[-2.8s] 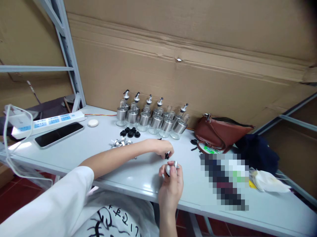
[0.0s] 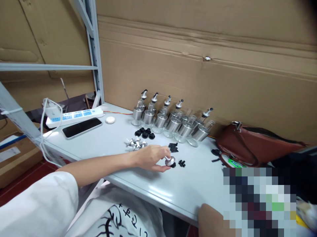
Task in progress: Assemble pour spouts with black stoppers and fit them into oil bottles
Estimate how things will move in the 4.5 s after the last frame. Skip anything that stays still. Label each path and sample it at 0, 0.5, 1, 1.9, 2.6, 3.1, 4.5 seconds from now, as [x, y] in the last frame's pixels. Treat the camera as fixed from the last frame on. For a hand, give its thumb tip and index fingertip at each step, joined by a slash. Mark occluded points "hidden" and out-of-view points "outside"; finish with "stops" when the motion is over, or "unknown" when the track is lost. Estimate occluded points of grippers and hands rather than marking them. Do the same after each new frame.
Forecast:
silver pour spout: [169, 161] [167, 152] [163, 144] [164, 140] [163, 141] [164, 141] [160, 145]
black rubber stopper: [173, 165] [172, 154] [168, 145] [171, 142] [172, 143] [171, 144] [166, 148]
left hand: [169, 168]/[168, 161] [164, 155]/[171, 148] [166, 150]/[166, 142] [163, 142]/[162, 139] [163, 145]/[162, 139] [164, 144]/[162, 142] [162, 142]/[150, 143]

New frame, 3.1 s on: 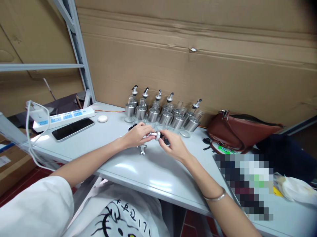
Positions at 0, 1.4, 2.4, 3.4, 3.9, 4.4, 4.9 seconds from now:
silver pour spout: [156, 135] [151, 139] [138, 116] [138, 119] [138, 119] [141, 122] [143, 127]
black rubber stopper: [162, 136] [156, 140] [145, 133] [144, 131] [145, 130] [145, 131] hidden
left hand: [155, 137]/[154, 136] [152, 135]/[142, 138] [135, 114]/[135, 120] [136, 117]/[135, 122] [136, 117]/[134, 122] [140, 120]/[137, 124] [142, 124]/[138, 132]
right hand: [160, 139]/[157, 137] [157, 147]/[160, 147] [148, 136]/[146, 132] [141, 140]/[141, 128] [144, 138]/[143, 129] [147, 127]/[147, 123] [145, 129]/[145, 131]

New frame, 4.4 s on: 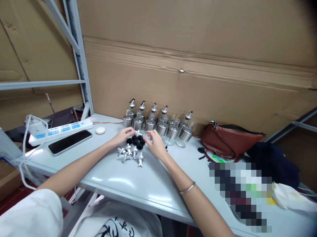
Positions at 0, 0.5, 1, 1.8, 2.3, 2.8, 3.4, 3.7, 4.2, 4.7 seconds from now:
silver pour spout: [138, 133] [141, 138] [141, 152] hidden hidden hidden hidden hidden hidden hidden
glass oil bottle with steel sleeve: [184, 126] [184, 126] [184, 126] [184, 126] [184, 126] [184, 126] [183, 126] [193, 118] [164, 155] [151, 167]
silver pour spout: [189, 116] [189, 116] [189, 116] [189, 116] [189, 116] [189, 116] [188, 115] [202, 100] [178, 129] [156, 139]
left hand: [137, 132]/[134, 135] [139, 136]/[135, 143] [134, 149]/[139, 145] [134, 168]/[140, 150] [135, 165]/[138, 154] [136, 163]/[137, 154] [157, 223]/[160, 217] [160, 195]/[169, 186] [163, 186]/[157, 148] [156, 187]/[157, 175]
right hand: [144, 138]/[144, 134] [143, 140]/[143, 142] [144, 154]/[146, 160] [137, 169]/[138, 157] [138, 169]/[140, 155] [141, 163]/[142, 154] [188, 113]/[191, 113] [206, 98]/[203, 95] [183, 121]/[185, 119] [143, 138]/[152, 138]

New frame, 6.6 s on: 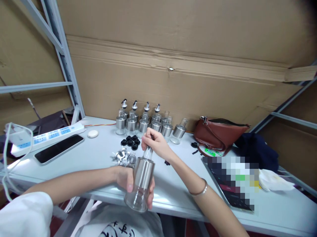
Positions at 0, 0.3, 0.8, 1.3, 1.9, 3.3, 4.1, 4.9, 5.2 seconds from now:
glass oil bottle with steel sleeve: [142, 179] [146, 177] [148, 176] [154, 171] [180, 137] [179, 137] [177, 132] stops
silver pour spout: [151, 139] [151, 140] [159, 139] [173, 134] [190, 118] [183, 127] [188, 129] [182, 128] [178, 128]
black rubber stopper: hidden hidden hidden [173, 138] hidden hidden [186, 130] hidden hidden
left hand: [129, 195]/[151, 192] [133, 196]/[155, 189] [139, 193]/[158, 187] [144, 183]/[163, 176] [150, 174]/[165, 180] [140, 148]/[149, 150] [134, 135]/[136, 135] [134, 135]/[135, 136] [138, 138]/[137, 137]
right hand: [142, 138]/[151, 141] [145, 133]/[152, 137] [153, 133]/[159, 141] [162, 141]/[176, 133] [185, 122]/[184, 121] [181, 125]/[183, 124] [188, 124]/[192, 128] unknown

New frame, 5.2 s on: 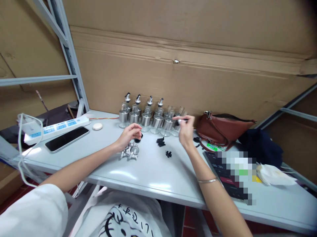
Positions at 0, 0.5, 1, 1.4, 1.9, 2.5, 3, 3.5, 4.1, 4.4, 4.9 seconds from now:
silver pour spout: [181, 122] [161, 129] [139, 136] hidden hidden hidden hidden hidden hidden hidden hidden
small black spout lever: hidden hidden [148, 134] [157, 133] [166, 136] [163, 139] [162, 140] [161, 139] hidden hidden hidden
left hand: [141, 130]/[141, 130] [149, 141]/[147, 139] [146, 136]/[144, 138] [144, 134]/[144, 137] [143, 136]/[143, 138] [143, 138]/[143, 139] [142, 136]/[142, 138] [142, 137]/[134, 143] [142, 137]/[136, 143] [142, 137]/[135, 143] [143, 137]/[140, 139]
right hand: [184, 121]/[184, 119] [147, 141]/[142, 140] [153, 135]/[153, 132] [159, 132]/[160, 134] [170, 137]/[169, 138] [167, 140]/[160, 138] [167, 139]/[162, 140] [167, 140]/[161, 139] [166, 140]/[160, 140] [166, 141]/[158, 141] [164, 133]/[160, 132]

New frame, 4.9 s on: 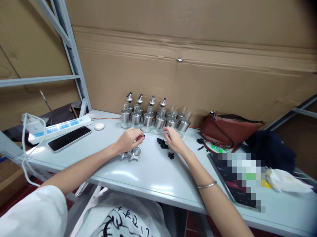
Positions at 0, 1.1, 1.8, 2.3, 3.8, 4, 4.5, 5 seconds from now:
silver pour spout: hidden [140, 136] [145, 135] [145, 136] [149, 134] [149, 133] [144, 135] [130, 116]
black rubber stopper: hidden [144, 136] [149, 134] [150, 137] [155, 135] [154, 134] [150, 136] [152, 136]
left hand: [144, 137]/[141, 140] [147, 139]/[138, 138] [145, 140]/[147, 137] [144, 138]/[147, 133] [146, 136]/[144, 131] [145, 135]/[143, 130] [142, 137]/[140, 131] [126, 116]/[126, 119]
right hand: [166, 133]/[161, 132] [150, 140]/[149, 141] [152, 138]/[151, 139] [155, 137]/[153, 139] [154, 128]/[154, 140] [154, 130]/[153, 140] [149, 139]/[147, 136] [157, 138]/[152, 135]

